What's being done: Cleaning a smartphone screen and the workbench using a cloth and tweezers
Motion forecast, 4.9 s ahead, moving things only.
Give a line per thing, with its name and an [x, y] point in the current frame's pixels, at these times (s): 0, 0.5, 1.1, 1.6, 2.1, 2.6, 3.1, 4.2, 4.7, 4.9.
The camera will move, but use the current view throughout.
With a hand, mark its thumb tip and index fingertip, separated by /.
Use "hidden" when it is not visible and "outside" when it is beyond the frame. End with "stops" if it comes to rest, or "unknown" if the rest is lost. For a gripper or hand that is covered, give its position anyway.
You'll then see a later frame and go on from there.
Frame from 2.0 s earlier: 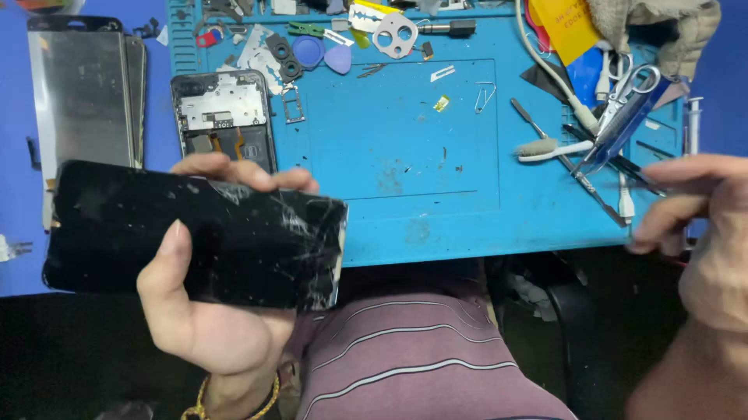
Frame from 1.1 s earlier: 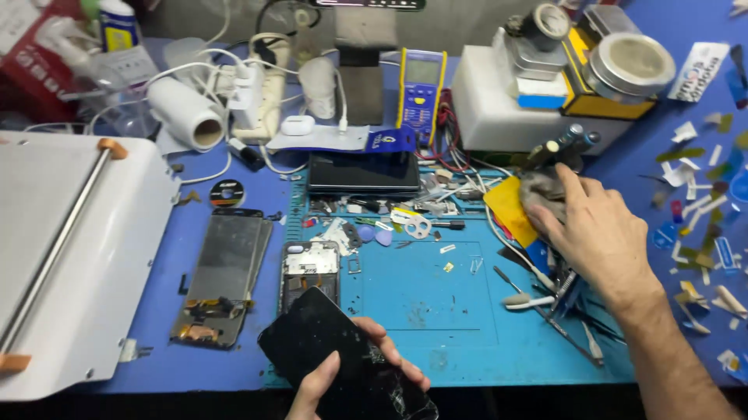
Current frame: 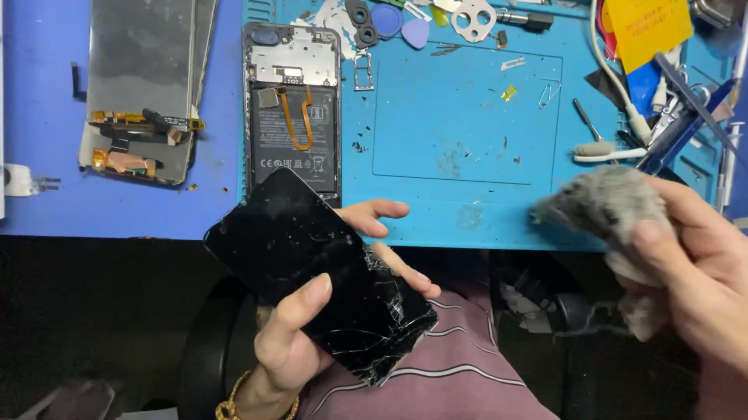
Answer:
cracked black phone screen: [321, 276] [311, 302] [373, 295] [421, 310] [441, 311] [336, 340] [363, 352] [329, 312] [341, 292] [346, 285]
grey cleaning cloth: [614, 222] [684, 352] [701, 377] [704, 330] [707, 286] [571, 260] [497, 226] hidden [597, 245] [558, 200]
left hand: [328, 283]/[383, 238] [310, 319]/[371, 257] [373, 307]/[422, 264] [424, 319]/[466, 276] [447, 322]/[480, 280] [320, 354]/[364, 295] [350, 373]/[390, 304] [396, 358]/[442, 290] unknown
right hand: [638, 221]/[615, 182] [676, 379]/[701, 404] [666, 341]/[713, 401] [741, 318]/[663, 289] [746, 280]/[663, 243] [550, 251]/[501, 232] [569, 232]/[462, 218] [623, 188]/[560, 171] [603, 274]/[631, 271] [598, 213]/[528, 193]

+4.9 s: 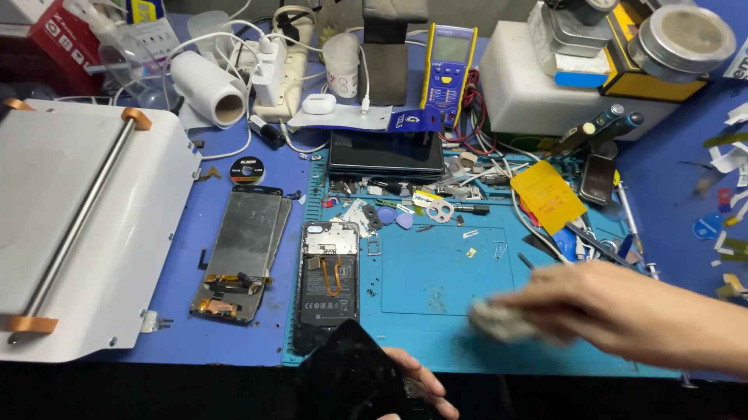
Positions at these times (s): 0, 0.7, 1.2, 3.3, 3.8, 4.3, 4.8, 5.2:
cracked black phone screen: [356, 379] [398, 390] [383, 414] [451, 307] [461, 310] [460, 320] stops
grey cleaning cloth: [503, 320] hidden hidden [602, 221] [602, 221] [602, 221] [616, 226] [620, 194]
left hand: [386, 404]/[416, 363] outside/[434, 379] outside/[416, 384] [501, 302]/[461, 253] [506, 308]/[448, 250] [463, 321]/[446, 294] [476, 329]/[483, 316] [457, 346]/[468, 332]
right hand: [538, 330]/[492, 319] [558, 270]/[514, 259] [540, 307]/[498, 284] unknown

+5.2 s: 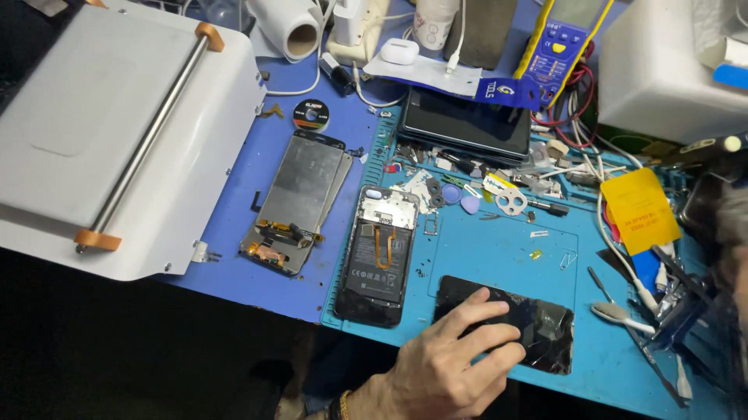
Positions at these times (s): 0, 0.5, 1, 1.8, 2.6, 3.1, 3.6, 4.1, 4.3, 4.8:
grey cleaning cloth: [725, 228] [696, 229] stops
white paper roll: [286, 26] [286, 26] [273, 20] [566, 382] [580, 404] [558, 294] [486, 311] [272, 22] [259, 30] [259, 23]
white tissue sheet: hidden hidden hidden hidden hidden outside [256, 308] [271, 325] [250, 305] [322, 200]
left hand: [504, 360]/[520, 349] outside/[481, 407] [350, 412]/[361, 401] outside [561, 417]/[571, 308] outside/[558, 410] [251, 361]/[224, 299] [238, 311]/[240, 277] [233, 285]/[232, 250] [333, 290]/[350, 251]
right hand: [708, 255]/[722, 223] [303, 71]/[308, 19] [271, 23]/outside outside/[681, 371] outside/[580, 403] outside/[587, 406] [515, 350]/[505, 308] [256, 46]/[254, 12] [251, 70]/[241, 38] [334, 165]/[336, 204]

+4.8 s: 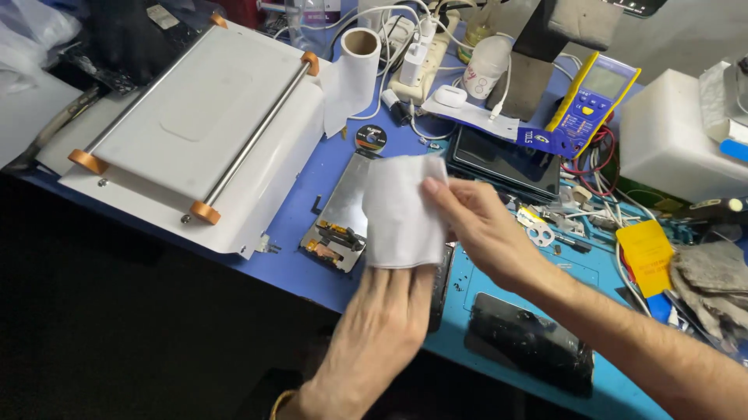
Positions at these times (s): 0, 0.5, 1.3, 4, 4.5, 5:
white tissue sheet: [406, 212] [329, 280] [302, 304] [349, 303] outside outside
clear spray bottle: [306, 16] [306, 16] outside outside hidden hidden
left hand: [404, 292]/[424, 259] [317, 268]/[321, 254] [289, 299]/[281, 300] [320, 289]/[334, 278] outside/[554, 418] [593, 416]/outside
right hand: [425, 183]/[416, 217] [310, 165]/[318, 162] outside [330, 21]/[330, 15] outside outside

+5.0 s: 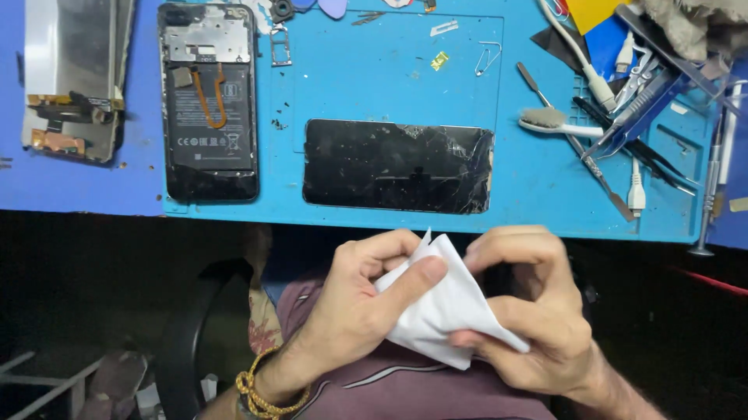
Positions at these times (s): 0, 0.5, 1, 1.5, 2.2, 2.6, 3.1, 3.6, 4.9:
cracked black phone screen: [397, 166] [397, 166] [404, 164] [397, 161] [387, 169] [401, 178] [409, 177] [413, 170] [421, 177]
white tissue sheet: [442, 303] [628, 244] [433, 182] [425, 178] [400, 170] [452, 141] [446, 155] [440, 161] [357, 150]
left hand: [440, 265]/[429, 284] [407, 206]/[377, 112] [397, 206]/[365, 111] [412, 218]/[367, 118] [403, 221]/[373, 111] [413, 219]/[377, 111] [403, 232]/[363, 128] [352, 233]/[363, 220] [364, 238]/[369, 221]
right hand: [457, 337]/[461, 315] [612, 221]/[621, 204] [423, 212]/[418, 191] [417, 211]/[414, 206] [382, 210]/[386, 188] [449, 166]/[439, 160] [460, 174]/[433, 169] [460, 185]/[432, 177] [374, 200]/[348, 172]

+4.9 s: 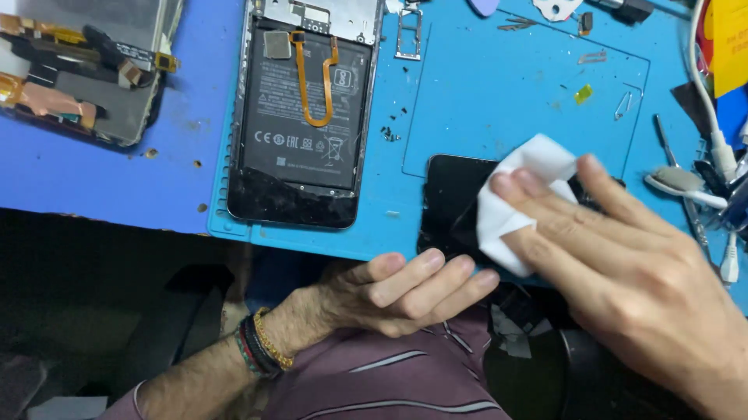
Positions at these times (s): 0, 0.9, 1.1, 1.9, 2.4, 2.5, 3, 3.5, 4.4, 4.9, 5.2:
white tissue sheet: [522, 198] [453, 179] [503, 190] [483, 194] [475, 198] [474, 198] [481, 203] [490, 211] [467, 171] [470, 167] [489, 173]
left hand: [469, 292]/[495, 279] [472, 281]/[486, 271] [466, 291]/[490, 279] [469, 293]/[490, 277] [468, 297]/[487, 278] [465, 301]/[488, 280] [469, 303]/[485, 276] [457, 300]/[485, 279] [468, 301]/[483, 276] [471, 293]/[489, 273] [471, 293]/[483, 269]
right hand: [536, 265]/[505, 224] [454, 247]/[444, 214] [523, 246]/[502, 223] [492, 257]/[484, 229] [483, 249]/[462, 218] [482, 254]/[459, 219] [521, 250]/[451, 203] [522, 256]/[454, 211] [497, 213]/[444, 179] [486, 221]/[445, 179] [529, 221]/[470, 188]

